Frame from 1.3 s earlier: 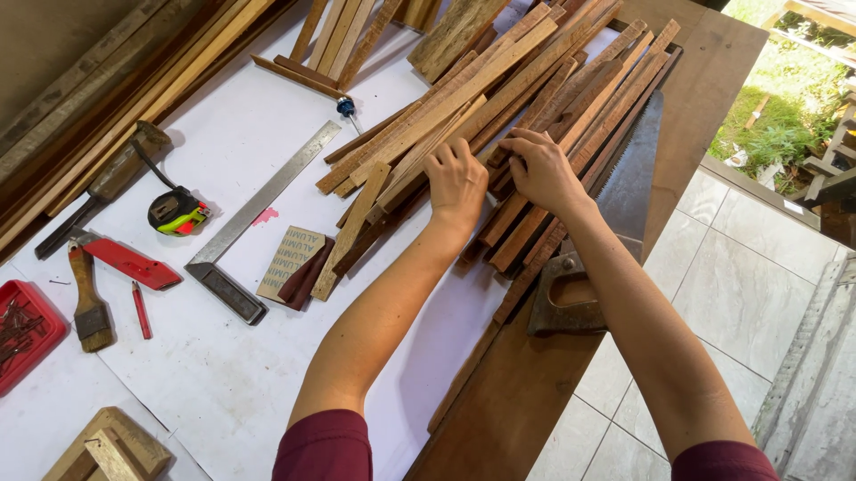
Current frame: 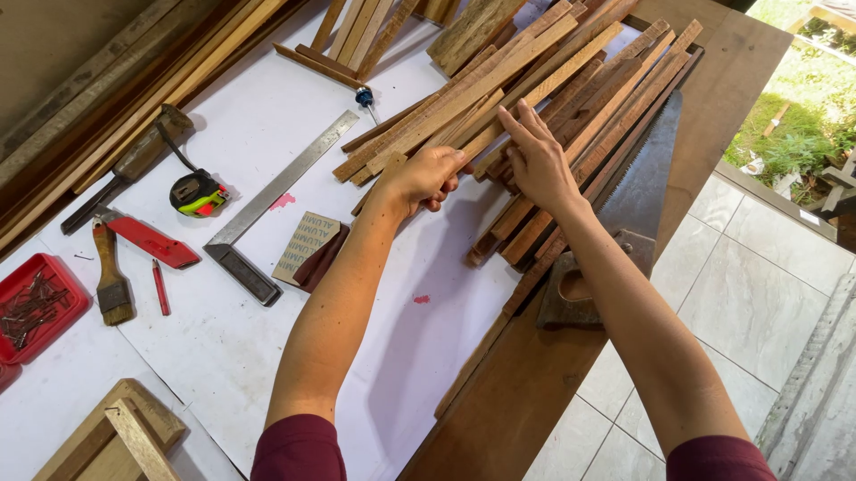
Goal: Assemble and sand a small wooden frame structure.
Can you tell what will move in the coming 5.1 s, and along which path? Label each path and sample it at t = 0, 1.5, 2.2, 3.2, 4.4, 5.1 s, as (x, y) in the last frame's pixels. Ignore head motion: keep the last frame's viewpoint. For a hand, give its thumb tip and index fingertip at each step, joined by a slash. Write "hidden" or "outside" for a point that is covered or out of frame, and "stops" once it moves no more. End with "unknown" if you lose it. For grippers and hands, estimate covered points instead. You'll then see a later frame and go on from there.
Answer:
folded sandpaper: (312, 251) (312, 251) (312, 251) (312, 251) (312, 251) (286, 221)
long wooden strip: hidden hidden hidden (446, 127) (385, 162) (388, 160)
short pale wooden slat: (379, 190) (363, 186) (360, 191) (342, 204) stops
left hand: (463, 152)/(466, 175) (395, 182)/(391, 169) (389, 206)/(398, 178) (400, 142)/(399, 130) (301, 246)/(290, 212) (310, 258)/(295, 207)
right hand: (512, 148)/(499, 107) (455, 139)/(438, 124) (441, 154)/(436, 140) (447, 115)/(431, 85) (356, 196)/(330, 188) (349, 215)/(317, 210)

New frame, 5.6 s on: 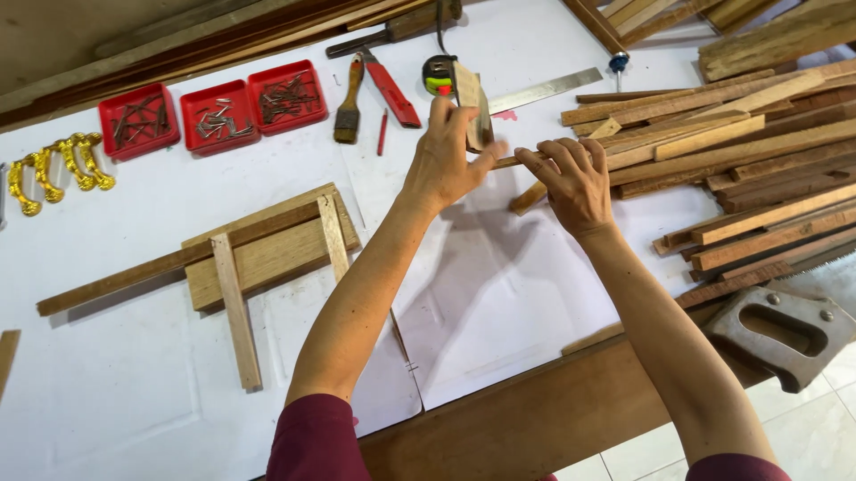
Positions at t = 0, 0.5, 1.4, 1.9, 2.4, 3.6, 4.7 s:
folded sandpaper: (471, 107) (327, 115) (127, 241) (59, 260) (39, 276) outside outside
long wooden strip: (618, 143) (467, 142) (282, 209) (260, 214) (239, 225) (188, 271) (29, 337)
left hand: (503, 149)/(475, 113) (332, 155)/(329, 104) (218, 241)/(181, 240) (166, 249)/(128, 226) (166, 262)/(126, 242) (69, 326)/(37, 317) outside
right hand: (544, 166)/(521, 148) (415, 156)/(390, 140) (232, 236)/(218, 213) (209, 241)/(196, 218) (190, 253)/(176, 230) (132, 305)/(111, 283) outside

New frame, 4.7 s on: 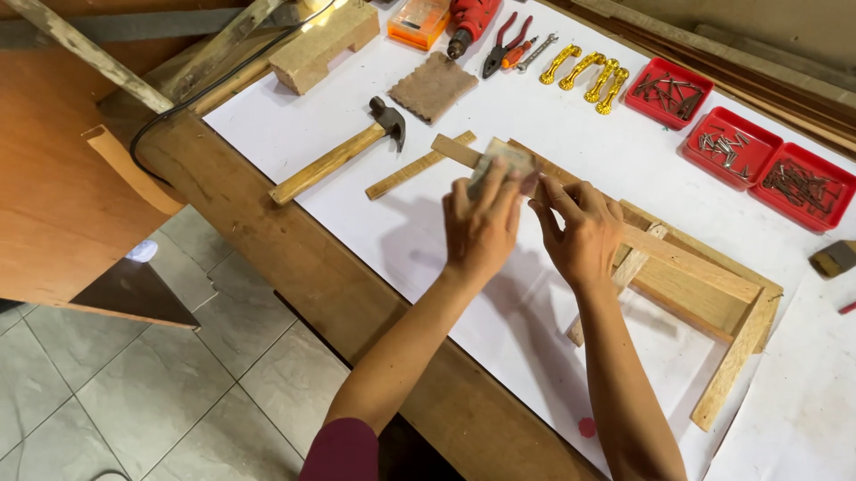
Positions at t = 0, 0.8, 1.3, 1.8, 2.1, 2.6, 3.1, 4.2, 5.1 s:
folded sandpaper: (507, 167) (492, 164) (520, 161) (622, 186) (716, 241) (746, 293) (806, 326) outside outside
long wooden strip: (595, 218) (599, 221) (651, 227) (754, 275) (797, 301) (850, 314) (837, 314) outside outside
left hand: (521, 201)/(516, 176) (507, 196)/(500, 172) (534, 192)/(530, 172) (623, 219)/(621, 199) (717, 287)/(730, 247) (737, 279)/(751, 244) (723, 282)/(755, 258) (771, 323)/(803, 312) outside
right hand: (534, 200)/(543, 178) (541, 203)/(547, 183) (580, 206)/(592, 186) (680, 243)/(698, 223) (728, 264)/(744, 233) (779, 291)/(792, 263) (820, 323)/(832, 293) outside outside

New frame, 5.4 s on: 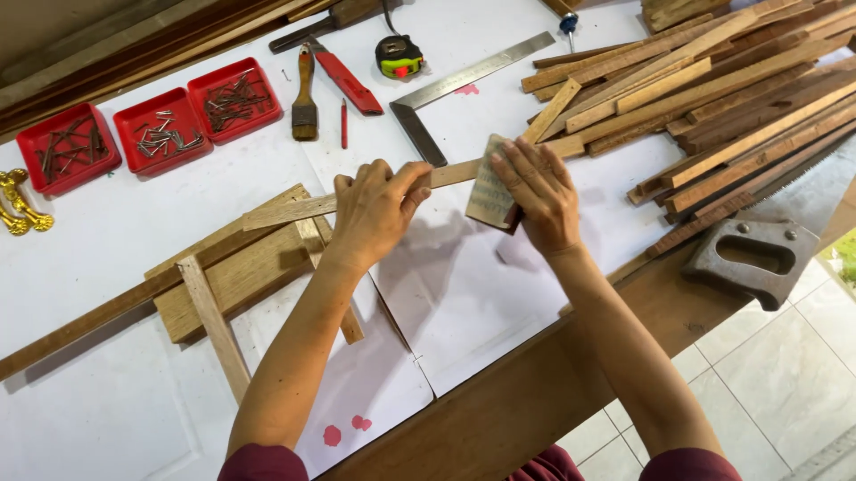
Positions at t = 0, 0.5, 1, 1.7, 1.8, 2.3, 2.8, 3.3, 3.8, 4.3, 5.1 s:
folded sandpaper: (498, 184) (554, 189) (582, 197) (616, 198) (592, 199) (613, 188) (538, 186) (523, 173) (467, 187) (420, 194) (293, 200)
long wooden strip: (415, 180) (478, 175) (507, 175) (507, 171) (520, 171) (513, 171) (483, 172) (431, 174) (418, 177) (372, 186) (291, 201)
left hand: (428, 190)/(428, 172) (494, 184)/(490, 170) (518, 174)/(517, 174) (540, 183)/(546, 163) (554, 184)/(557, 165) (538, 183)/(542, 164) (516, 180)/(517, 160) (457, 179)/(453, 163) (444, 182)/(440, 165) (390, 192)/(388, 171) (319, 228)/(277, 191)
right hand: (509, 174)/(493, 156) (572, 178)/(561, 158) (595, 189)/(592, 165) (623, 194)/(632, 170) (614, 195)/(611, 166) (612, 185)/(625, 160) (553, 181)/(545, 158) (519, 179)/(525, 144) (480, 184)/(468, 155) (434, 181)/(413, 161) (365, 192)/(361, 149)

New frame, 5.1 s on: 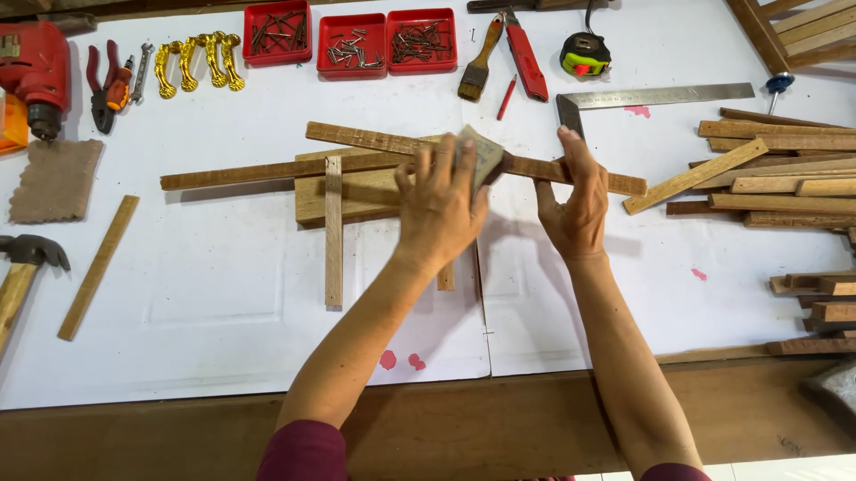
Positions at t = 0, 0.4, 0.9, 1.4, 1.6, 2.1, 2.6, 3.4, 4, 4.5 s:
folded sandpaper: (477, 158) (449, 161) (444, 167) (378, 178) (394, 181) (315, 204) (317, 208) (208, 224) (202, 227) (132, 248)
long wooden strip: (476, 158) (470, 171) (426, 174) (410, 185) (379, 192) (352, 207) (305, 213) (288, 214) (233, 227) (213, 232)
left hand: (485, 192)/(469, 145) (465, 188)/(439, 150) (463, 192)/(449, 156) (401, 199)/(382, 168) (417, 209)/(397, 174) (339, 221)/(312, 196) (336, 232)/(317, 201) (231, 235)/(209, 222) (223, 245)/(203, 221) (151, 261)/(129, 242)
right hand: (541, 177)/(565, 137) (520, 177)/(520, 170) (482, 176)/(479, 170) (459, 182)/(454, 177) (438, 191)/(431, 184) (405, 199)/(387, 198) (367, 206)/(347, 204) (287, 216)/(264, 215) (241, 229)/(225, 225) (211, 232)/(199, 234)

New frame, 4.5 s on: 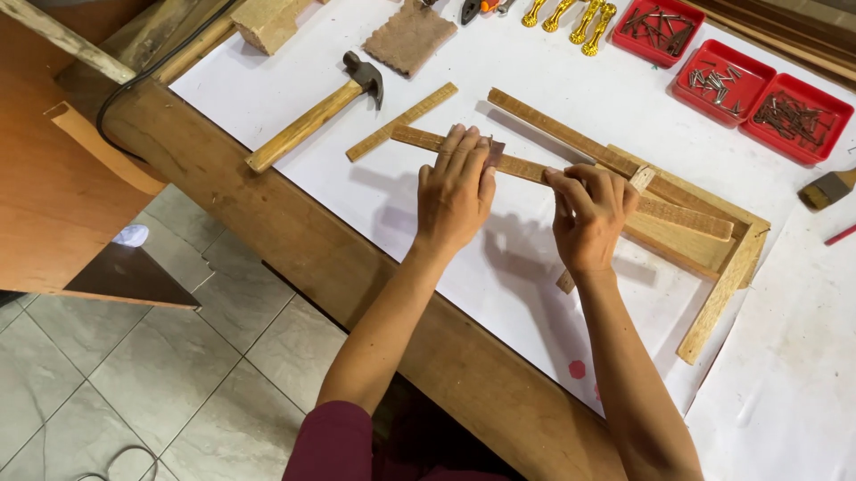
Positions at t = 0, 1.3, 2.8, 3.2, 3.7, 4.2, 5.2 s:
folded sandpaper: (483, 150) (455, 151) (484, 155) (541, 163) (590, 162) (701, 224) (802, 286)
long wooden strip: (560, 180) (507, 165) (532, 171) (577, 181) (656, 200) (713, 210) (827, 276)
left hand: (487, 169)/(484, 144) (466, 173)/(460, 144) (495, 178)/(493, 149) (546, 189)/(547, 157) (596, 187)/(597, 154) (701, 217)/(713, 173) (773, 264)/(794, 244)
right hand: (555, 179)/(550, 175) (507, 165)/(479, 154) (529, 173)/(509, 154) (575, 184)/(571, 162) (647, 200)/(666, 174) (727, 226)/(733, 203) (828, 287)/(833, 263)

